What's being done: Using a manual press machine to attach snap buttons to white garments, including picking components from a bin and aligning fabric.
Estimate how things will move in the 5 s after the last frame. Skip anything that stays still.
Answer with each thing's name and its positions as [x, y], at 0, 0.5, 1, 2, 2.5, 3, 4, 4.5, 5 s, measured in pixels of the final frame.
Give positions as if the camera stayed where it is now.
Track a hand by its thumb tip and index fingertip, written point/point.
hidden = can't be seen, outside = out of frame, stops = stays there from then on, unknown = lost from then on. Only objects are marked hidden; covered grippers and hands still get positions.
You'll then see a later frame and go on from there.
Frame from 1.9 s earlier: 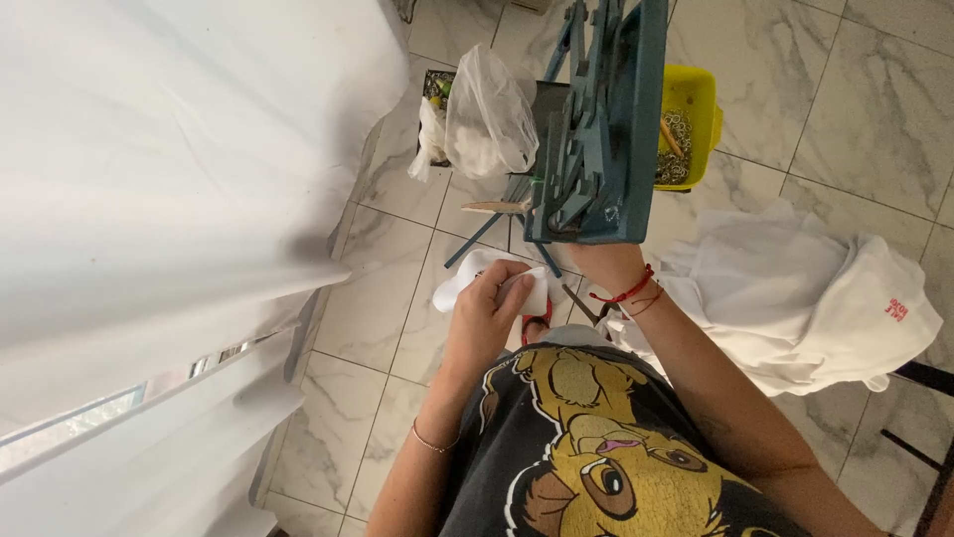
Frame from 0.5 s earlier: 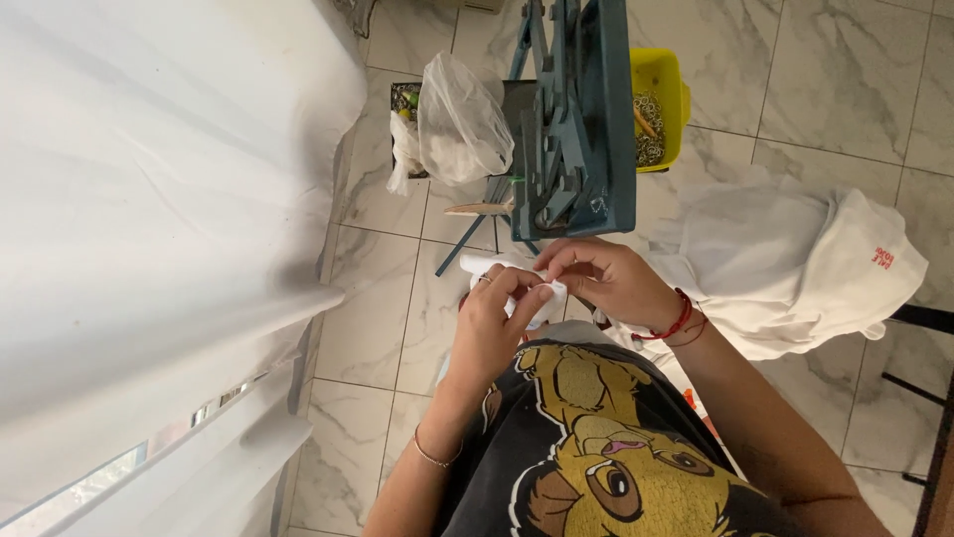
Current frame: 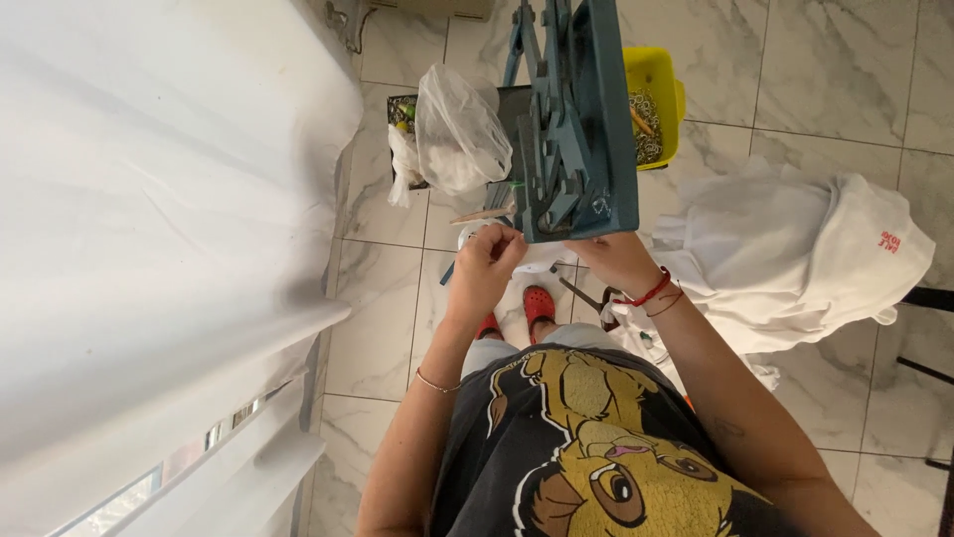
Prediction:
small white garment: [534, 265] [533, 268] [523, 241] [535, 252] [577, 303] [570, 271] [545, 273] [535, 290] [521, 283]
left hand: [521, 239]/[520, 245] [515, 239]/[514, 246] [518, 243]/[515, 252] [525, 253]/[518, 262] [576, 266]/[570, 265] [590, 286]/[586, 283] [552, 286]/[551, 284] [545, 290]/[546, 287] [543, 291]/[542, 286]
right hand: [574, 238]/[571, 243] [551, 221]/[549, 226] [565, 230]/[563, 230] [563, 245]/[559, 237] [584, 269]/[583, 258] [587, 84]/[595, 84] [621, 131]/[622, 127] [618, 133]/[619, 126] [562, 215]/[567, 220]

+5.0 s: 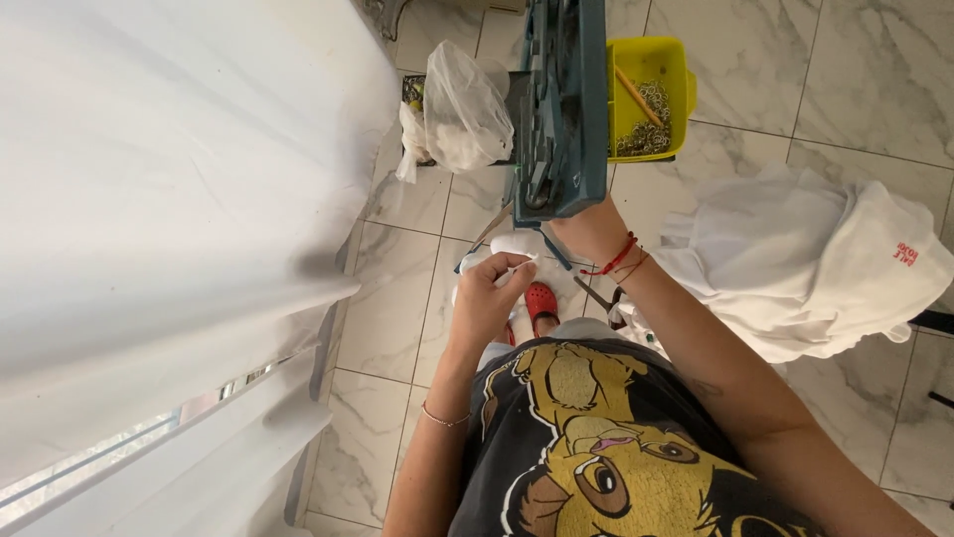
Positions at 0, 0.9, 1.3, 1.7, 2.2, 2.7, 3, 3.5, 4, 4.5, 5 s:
small white garment: [510, 261] [525, 250] [517, 243] [515, 235] [522, 238] [552, 284] [635, 292] [561, 290] [523, 281] [496, 287] [510, 278]
left hand: [529, 270]/[531, 267] [515, 214]/[518, 220] [517, 219]/[515, 222] [517, 221]/[518, 227] [518, 218]/[518, 226] [538, 259]/[546, 261] [598, 367]/[590, 271] [573, 284]/[547, 285] [517, 283]/[523, 266] [500, 301]/[497, 299] [509, 291]/[505, 293]
right hand: [558, 199]/[562, 204] [533, 202]/[539, 201] [541, 196]/[546, 203] [541, 202]/[545, 208] [543, 224]/[546, 215] [619, 244]/[608, 227] [679, 282]/[632, 286] [613, 129]/[607, 129] [588, 127]/[602, 140] [544, 214]/[546, 229] [541, 217]/[536, 198]

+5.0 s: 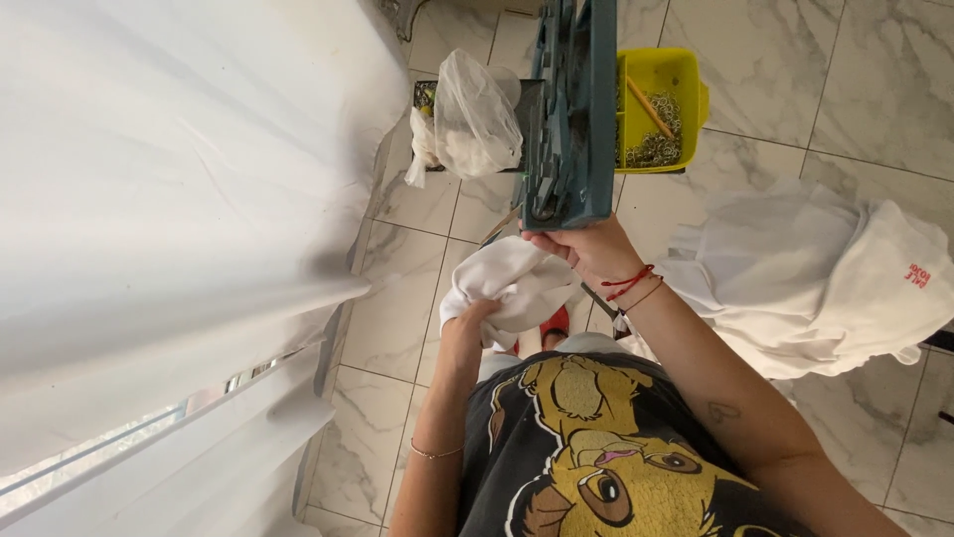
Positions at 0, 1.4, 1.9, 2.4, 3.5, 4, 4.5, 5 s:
small white garment: [507, 286] [497, 284] [498, 282] [472, 287] [512, 297] [515, 280] [523, 259] [516, 261]
left hand: [505, 299]/[502, 300] [508, 276]/[497, 274] [475, 285]/[488, 299] [470, 285]/[466, 289] [507, 317]/[484, 301] [523, 239]/[524, 240] [515, 228]/[516, 234] [515, 229]/[516, 234]
right hand: [540, 226]/[535, 207] [623, 151]/[624, 138] [635, 130]/[642, 127] [572, 209]/[577, 216] [530, 270]/[529, 259] [536, 223]/[543, 221] [528, 196]/[542, 191] [543, 192]/[556, 193]

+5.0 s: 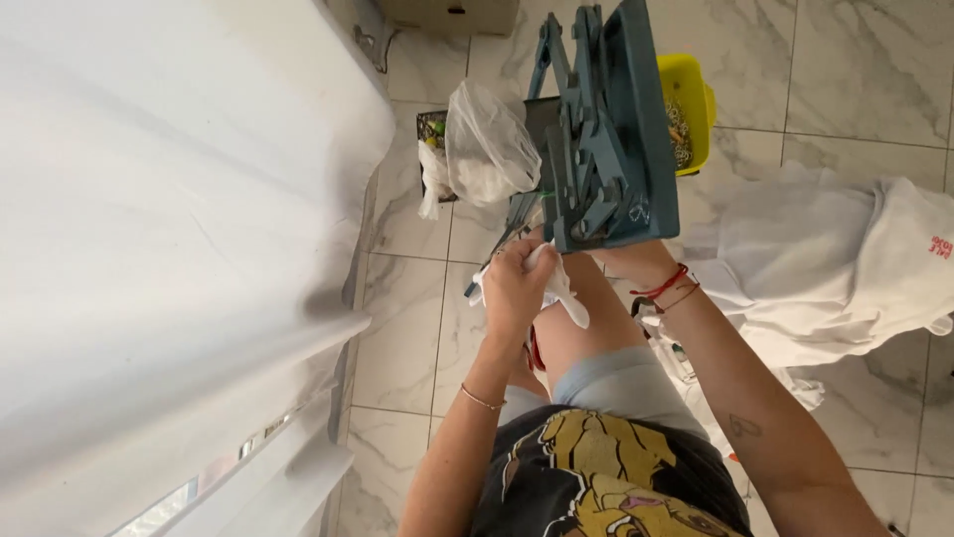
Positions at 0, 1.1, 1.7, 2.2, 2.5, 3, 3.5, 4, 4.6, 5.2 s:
small white garment: [552, 283] [566, 286] [662, 367] [600, 343] [557, 347] [548, 344] [546, 345] [547, 346] [544, 351] [548, 355]
left hand: [547, 251]/[546, 255] [546, 254]/[541, 255] [659, 335]/[648, 331] [598, 332]/[595, 327] [533, 338]/[543, 324] [489, 327]/[524, 341] [509, 337]/[531, 332] [511, 338]/[532, 335] [507, 340]/[526, 332] [512, 349]/[541, 343]
right hand: [573, 211]/[585, 211] [581, 230]/[575, 225] [672, 329]/[665, 323] [634, 368]/[634, 363] [623, 157]/[623, 154] [628, 145]/[640, 162] [571, 251]/[573, 238] [641, 150]/[638, 141] [642, 151]/[644, 140] [635, 116]/[637, 118]

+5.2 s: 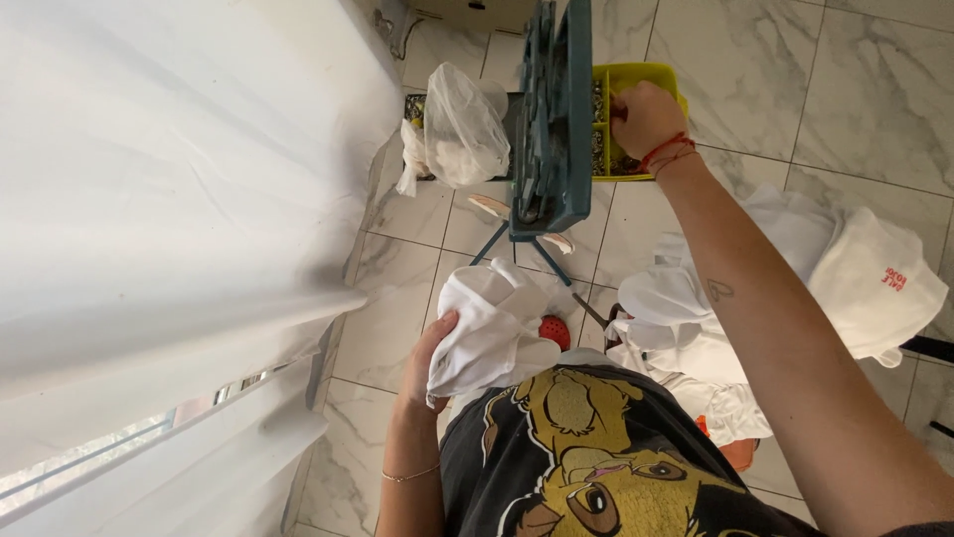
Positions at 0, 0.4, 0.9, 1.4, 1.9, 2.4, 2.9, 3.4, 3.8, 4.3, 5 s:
small white garment: [489, 325] [485, 329] [489, 320] [485, 337] [451, 329] [463, 318] [499, 310] [474, 345] [489, 323] [508, 331] [530, 301]
left hand: [453, 314]/[486, 315] [447, 316]/[476, 323] [471, 319]/[478, 321] [448, 324]/[465, 349] [349, 308]/[377, 331] [395, 311]/[375, 300] [496, 343]/[475, 346] [369, 325]/[475, 305] [449, 356]/[447, 347] [488, 340]/[513, 302] [524, 280]/[525, 273]
right hand: [611, 114]/[614, 116] [625, 118]/[627, 129] [549, 202]/[545, 207] [517, 323]/[497, 284] [516, 344]/[492, 283] [537, 307]/[507, 294] [501, 283]/[489, 286] [489, 325]/[486, 316] [557, 288]/[562, 304] [547, 333]/[531, 309] [531, 258]/[530, 259]

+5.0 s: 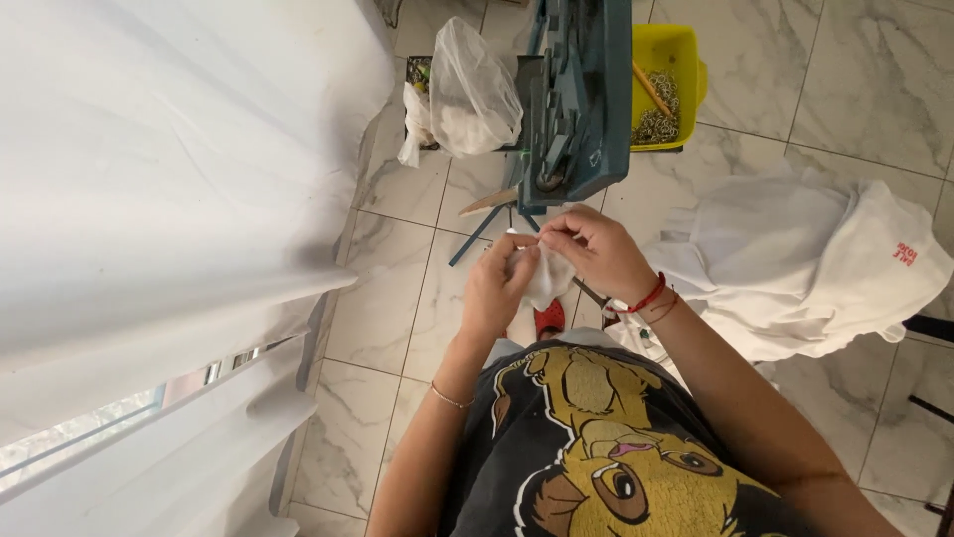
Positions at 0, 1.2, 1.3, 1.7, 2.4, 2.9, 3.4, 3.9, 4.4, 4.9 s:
small white garment: [543, 276] [522, 244] [519, 244] [517, 234] [514, 231] [539, 281] [538, 289] [529, 280] [537, 265] [530, 266]
left hand: [537, 253]/[537, 247] [526, 202]/[524, 205] [522, 197]/[523, 202] [521, 200]/[523, 206] [527, 212]/[525, 211] [533, 250]/[531, 248] [526, 266]/[525, 273] [518, 251]/[515, 252] [522, 239]/[522, 242] [520, 238]/[519, 238]
right hand: [545, 231]/[543, 232] [530, 178]/[535, 171] [534, 192]/[538, 187] [542, 175]/[545, 175] [564, 183]/[562, 188] [614, 118]/[615, 110] [594, 49]/[599, 61] [548, 192]/[576, 206] [631, 117]/[632, 109] [629, 134]/[632, 123]

